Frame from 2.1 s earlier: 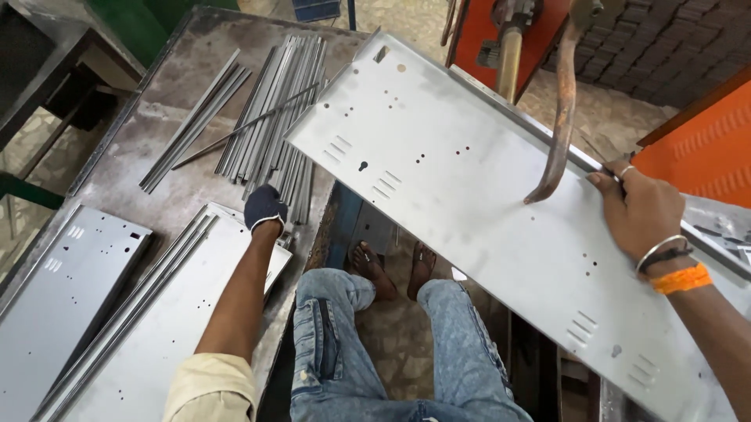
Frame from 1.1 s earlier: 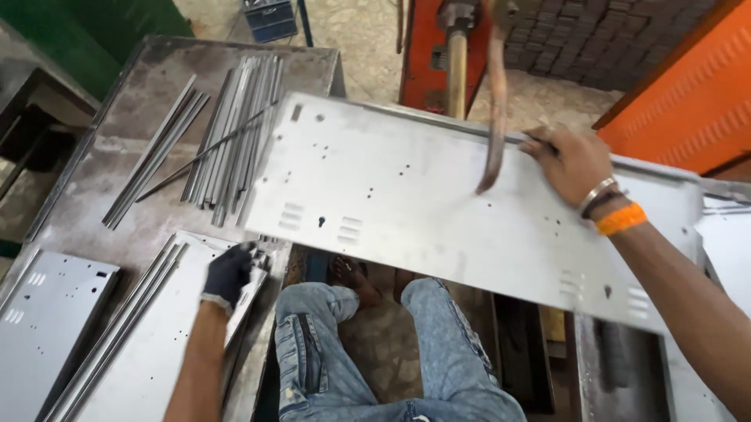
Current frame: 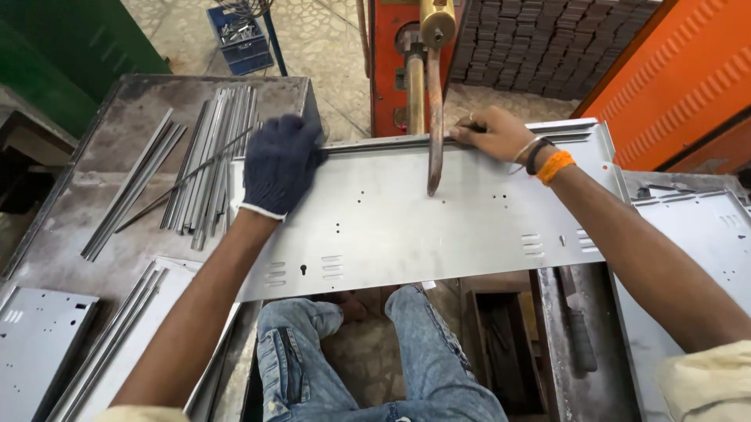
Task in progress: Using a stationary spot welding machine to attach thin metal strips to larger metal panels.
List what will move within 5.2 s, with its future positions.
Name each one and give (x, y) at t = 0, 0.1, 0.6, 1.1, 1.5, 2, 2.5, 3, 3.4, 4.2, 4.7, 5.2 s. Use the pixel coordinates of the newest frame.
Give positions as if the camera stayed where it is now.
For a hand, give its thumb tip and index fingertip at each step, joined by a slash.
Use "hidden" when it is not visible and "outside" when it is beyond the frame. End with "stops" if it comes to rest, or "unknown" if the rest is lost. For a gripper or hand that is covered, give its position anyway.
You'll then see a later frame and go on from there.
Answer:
perforated sheet metal panel: (428, 211) (429, 210) (423, 210) (430, 214) (431, 211) (436, 212) (428, 215) (423, 217) (438, 242) (487, 257) (517, 258) (526, 263)
long metal guide bar: (452, 136) (454, 137) (445, 137) (431, 143) (431, 141) (441, 141) (437, 140) (437, 144) (452, 166) (500, 178) (525, 179) (533, 183)
thin metal strip: (458, 142) (456, 142) (437, 143) (438, 148) (438, 147) (447, 146) (443, 147) (443, 150) (458, 172) (504, 184) (529, 186) (535, 190)
left hand: (324, 153)/(317, 138) (329, 148)/(310, 141) (266, 149)/(269, 141) (275, 147)/(277, 139) (274, 145)/(278, 131) (295, 150)/(294, 143) (293, 145)/(280, 140) (292, 145)/(285, 137) (304, 168)/(302, 161) (347, 181)/(346, 176) (367, 181)/(367, 178) (381, 187)/(381, 178)
right hand: (453, 138)/(459, 141) (455, 142)/(458, 139) (457, 143)/(454, 134) (455, 153)/(436, 138) (459, 154)/(434, 135) (454, 156)/(437, 137) (472, 147)/(485, 136) (470, 151)/(483, 140) (486, 170)/(503, 177) (515, 189)/(556, 197) (537, 190)/(575, 196) (545, 198)/(589, 205)

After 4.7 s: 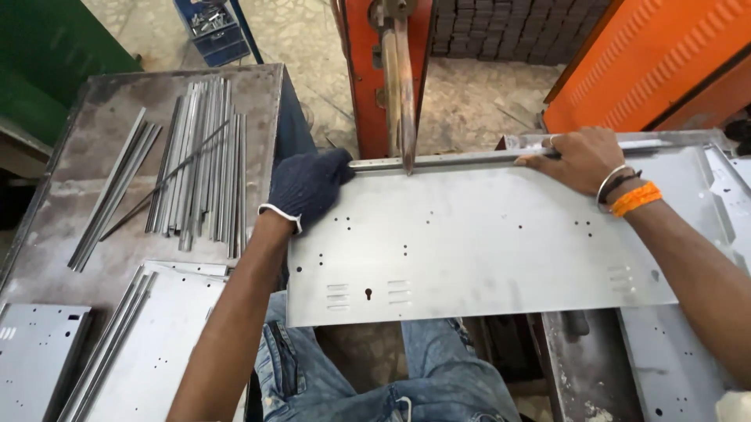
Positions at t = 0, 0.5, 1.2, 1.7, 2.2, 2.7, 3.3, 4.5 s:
perforated sheet metal panel: (502, 237) (513, 242) (576, 246) (510, 236) (403, 254) (358, 257) (360, 270) (287, 290)
long metal guide bar: (505, 155) (513, 159) (577, 163) (518, 155) (410, 166) (358, 169) (353, 185) (278, 200)
thin metal strip: (509, 162) (516, 166) (577, 170) (520, 161) (409, 172) (358, 175) (353, 191) (279, 206)
left hand: (341, 172)/(342, 168) (357, 176)/(357, 167) (403, 131)/(411, 123) (363, 159)/(360, 165) (247, 182)/(248, 186) (380, 172)/(371, 165) (376, 180)/(366, 177) (315, 202)/(294, 198)
right hand: (519, 165)/(559, 167) (529, 172)/(573, 176) (587, 161)/(629, 163) (526, 162)/(566, 161) (474, 163)/(488, 162) (436, 165)/(455, 168) (436, 168)/(456, 172) (466, 170)/(451, 153)

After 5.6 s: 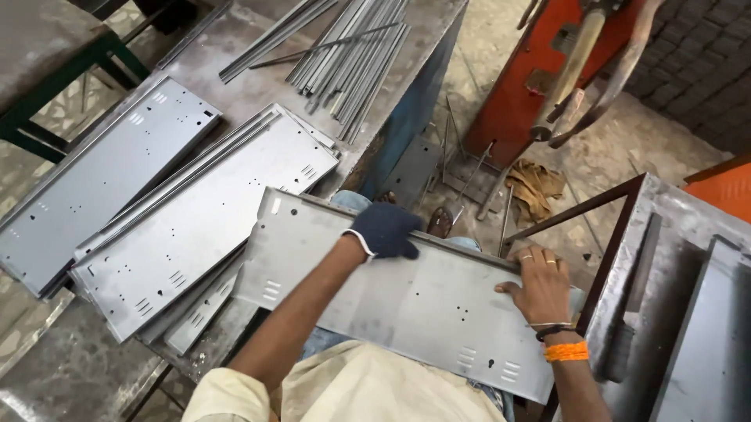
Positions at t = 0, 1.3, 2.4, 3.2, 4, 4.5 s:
perforated sheet metal panel: (399, 295) (178, 249) (248, 173) stops
perforated sheet metal panel: outside outside outside outside outside (654, 216)
long metal guide bar: (434, 240) (471, 240) outside (733, 394) (748, 317) (689, 212)
left hand: (415, 256)/(410, 233) (152, 188)/(144, 187) (609, 296)/(609, 299) (622, 328)/(615, 332) (608, 272)/(618, 250) (536, 185)/(545, 164)
right hand: (495, 287)/(515, 257) (486, 256)/(492, 251) (713, 384)/(735, 389) (719, 377)/(734, 385) (728, 332)/(708, 337) (643, 229)/(624, 232)

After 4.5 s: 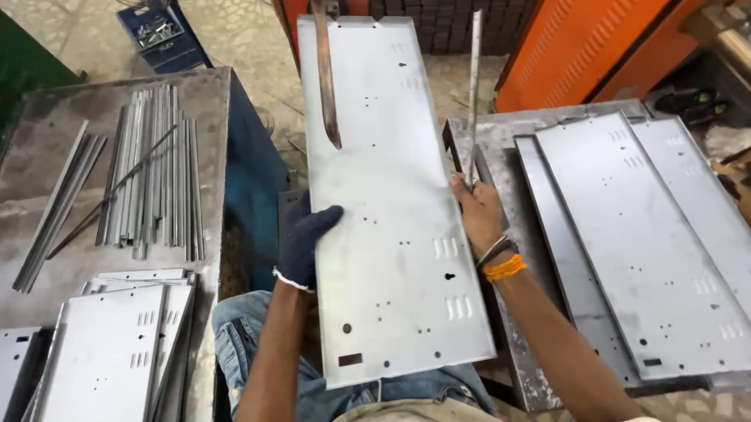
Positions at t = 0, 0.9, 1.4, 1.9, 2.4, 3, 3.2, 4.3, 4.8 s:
perforated sheet metal panel: (385, 205) (356, 177) (339, 179) (350, 189) (358, 191) (366, 189) (350, 177) (339, 179) (326, 180)
long metal guide bar: (472, 147) (568, 161) (412, 122) (377, 109) (402, 115) (393, 115) (373, 104) (359, 104) (350, 106)
thin metal strip: hidden hidden hidden hidden hidden hidden (187, 350) (353, 112) (342, 112)
left hand: (338, 211)/(340, 186) (314, 212)/(309, 191) (258, 187)/(238, 120) (226, 135)/(231, 123) (178, 220)/(177, 220) (217, 258)/(216, 267) (184, 276)/(190, 273) (213, 142)/(198, 138) (169, 148)/(174, 142)
right hand: (453, 179)/(448, 187) (544, 150)/(546, 140) (403, 128)/(412, 123) (380, 113)/(392, 111) (395, 121)/(405, 112) (395, 118)/(408, 114) (379, 105)/(386, 100) (357, 107)/(374, 109) (362, 108)/(364, 99)

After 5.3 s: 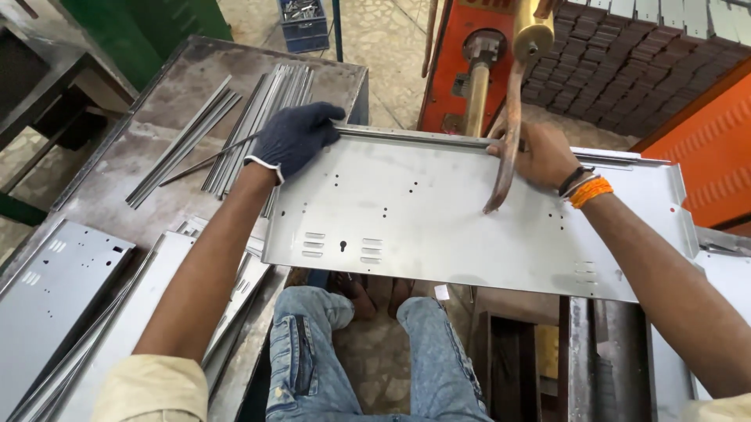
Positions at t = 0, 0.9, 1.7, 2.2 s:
perforated sheet metal panel: (472, 217) (475, 220) (474, 253) (486, 274)
long metal guide bar: (487, 141) (489, 144) (501, 174) (503, 193)
thin metal strip: (493, 147) (496, 151) (506, 182) (508, 200)
left hand: (334, 133)/(338, 115) (338, 136)/(346, 124) (343, 166)/(342, 155) (348, 186)/(336, 175)
right hand: (490, 152)/(500, 142) (493, 155)/(493, 146) (509, 178)/(526, 183) (510, 201)/(534, 213)

